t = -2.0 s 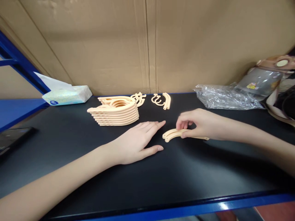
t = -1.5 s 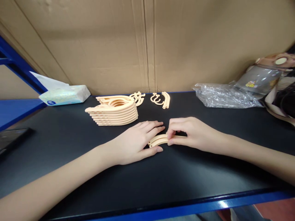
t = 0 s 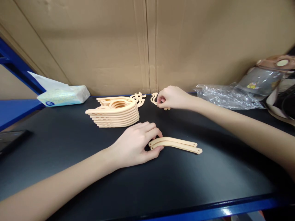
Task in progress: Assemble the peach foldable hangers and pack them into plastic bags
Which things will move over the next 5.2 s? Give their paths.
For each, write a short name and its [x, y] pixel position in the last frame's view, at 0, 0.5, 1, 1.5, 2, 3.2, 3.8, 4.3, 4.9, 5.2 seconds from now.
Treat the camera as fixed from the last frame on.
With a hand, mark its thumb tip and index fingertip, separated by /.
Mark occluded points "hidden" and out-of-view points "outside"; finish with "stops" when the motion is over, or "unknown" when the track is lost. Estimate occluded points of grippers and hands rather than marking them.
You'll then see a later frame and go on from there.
peach hanger hook: [156, 103] [154, 120] [155, 121] [155, 122] [154, 125] stops
pair of peach notched hanger ends: [139, 101] [139, 101] [139, 101] [139, 101] hidden [137, 98] [141, 101] [161, 104] [177, 110] [174, 112]
left hand: [160, 147]/[161, 142] [160, 145]/[157, 143] [161, 146]/[156, 143] [160, 145]/[156, 142] [152, 109]/[143, 111] [143, 96]/[139, 96] [147, 96]/[144, 97] [170, 101]/[168, 97] [180, 121]/[174, 117] [168, 119]/[168, 118]
right hand: [160, 104]/[161, 106] [164, 129]/[164, 132] [161, 131]/[161, 134] [161, 125]/[162, 127] [168, 122]/[171, 124] [181, 122]/[181, 126] [182, 123]/[181, 125] [184, 114]/[180, 105] [190, 107]/[186, 104] [186, 109]/[184, 107]

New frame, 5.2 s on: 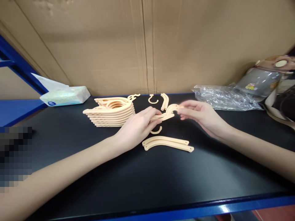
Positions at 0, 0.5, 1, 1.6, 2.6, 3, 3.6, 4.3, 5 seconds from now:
peach hanger hook: [155, 132] [155, 132] [155, 132] [155, 132] [155, 132] [152, 126] [151, 126] [151, 124] [165, 126]
pair of peach notched hanger ends: [168, 114] [167, 116] [168, 121] [174, 119] [175, 119] [175, 119] [171, 121] [170, 121] [163, 119]
left hand: [161, 120]/[162, 118] [157, 118]/[159, 120] [157, 122]/[161, 123] [155, 122]/[158, 118] [154, 122]/[160, 123] [151, 133]/[156, 132] [152, 131]/[152, 132] [150, 130]/[153, 130] [153, 131]/[156, 129]
right hand: [178, 110]/[178, 108] [174, 117]/[178, 116] [173, 120]/[171, 117] [178, 117]/[176, 116] [179, 117]/[177, 115] [182, 110]/[179, 110] [178, 121]/[173, 122] [176, 122]/[173, 123] [170, 136]/[165, 122]

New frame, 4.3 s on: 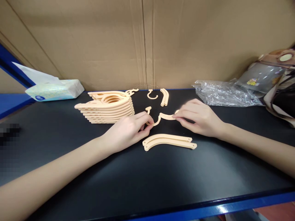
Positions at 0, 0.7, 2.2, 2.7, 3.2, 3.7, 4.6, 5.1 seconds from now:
peach hanger hook: [152, 120] [168, 122] [152, 119] [151, 119] [151, 118] [150, 116] [170, 130] [168, 126]
pair of peach notched hanger ends: [172, 117] [164, 114] [176, 115] [175, 116] [176, 115] [176, 114] [171, 116] [171, 116]
left hand: [151, 127]/[153, 127] [154, 127]/[158, 125] [148, 127]/[154, 128] [146, 128]/[154, 128] [146, 128]/[154, 128] [147, 127]/[150, 128] [165, 142]/[170, 145] [163, 141]/[167, 139]
right hand: [178, 118]/[174, 119] [172, 133]/[167, 117] [183, 113]/[185, 115] [181, 114]/[177, 114] [181, 112]/[178, 113] [182, 109]/[179, 108] [178, 118]/[171, 120] [176, 119]/[171, 118]

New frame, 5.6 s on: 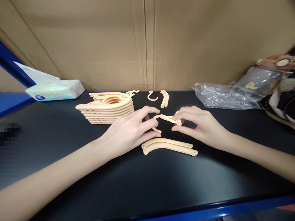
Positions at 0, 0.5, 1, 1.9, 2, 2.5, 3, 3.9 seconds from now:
peach curved hanger arm: [171, 147] [171, 147] [170, 147] [159, 158] [149, 154] [130, 144] [115, 136] [152, 138]
peach hanger hook: [162, 118] [165, 119] [173, 119] [174, 121] [174, 121] [174, 121] [174, 121] [176, 117]
left hand: [159, 133]/[152, 129] [156, 131]/[161, 121] [152, 152]/[146, 145] [156, 130]/[154, 130] [155, 126]/[157, 128] [156, 125]/[152, 135] [158, 127]/[157, 136] [158, 140]/[154, 147]
right hand: [172, 128]/[171, 123] [172, 125]/[169, 135] [171, 128]/[172, 132] [172, 131]/[174, 129] [171, 132]/[174, 129] [172, 130]/[174, 125] [170, 129]/[174, 125] [171, 124]/[173, 123]

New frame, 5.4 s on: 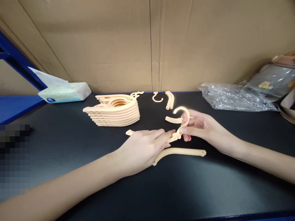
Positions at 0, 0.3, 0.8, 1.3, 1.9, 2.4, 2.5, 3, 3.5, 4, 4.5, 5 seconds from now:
peach curved hanger arm: [170, 140] [170, 140] [166, 137] [167, 134] [169, 139] [168, 138] [168, 138] [169, 137] [168, 136] [160, 135] [148, 146] [142, 150]
peach curved hanger arm: [179, 151] [179, 151] [179, 151] [179, 151] [179, 151] [179, 151] [179, 151] [179, 151] [179, 151] [177, 150] [175, 158] [179, 142]
peach hanger hook: [185, 120] [186, 120] [187, 119] [187, 118] [184, 120] [184, 120] [184, 120] [184, 118] [184, 121] [169, 115] [164, 120] [163, 119]
left hand: [170, 143]/[173, 137] [170, 143]/[168, 143] [166, 140]/[166, 142] [165, 139]/[160, 143] [170, 140]/[163, 144] [169, 139]/[161, 142] [169, 140]/[161, 143] [166, 139]/[159, 143] [165, 140]/[159, 143] [167, 136]/[167, 137] [165, 131]/[162, 139] [164, 131]/[164, 137]
right hand: [178, 130]/[187, 125] [178, 128]/[187, 128] [179, 125]/[187, 122] [181, 123]/[183, 117] [179, 125]/[179, 120] [179, 125]/[177, 113] [179, 125]/[178, 112] [180, 126]/[176, 107] [180, 127]/[175, 110] [176, 145]/[173, 134] [179, 157]/[173, 157] [181, 140]/[177, 139]

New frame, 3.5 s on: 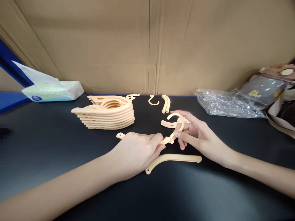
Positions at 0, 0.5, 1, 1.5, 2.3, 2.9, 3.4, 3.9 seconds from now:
peach curved hanger arm: [163, 142] [154, 140] [141, 153] [134, 157] [133, 160] stops
peach curved hanger arm: [173, 157] [172, 157] [169, 165] [174, 148] [175, 147] [174, 148] [171, 152] [172, 152]
peach hanger hook: [179, 126] [164, 119] [160, 125] [159, 123] [161, 128] [162, 130] [162, 130] [160, 127]
left hand: [159, 145]/[153, 149] [162, 142]/[162, 143] [160, 137]/[156, 145] [158, 137]/[159, 143] [163, 138]/[165, 145] [165, 141]/[166, 147] [167, 143]/[164, 149] [163, 140]/[166, 146]
right hand: [175, 132]/[170, 114] [171, 152]/[168, 140] [174, 166]/[167, 164] [176, 147]/[173, 146] [173, 151]/[171, 146] [172, 152]/[172, 146] [171, 158]/[167, 147] [173, 157]/[169, 147]

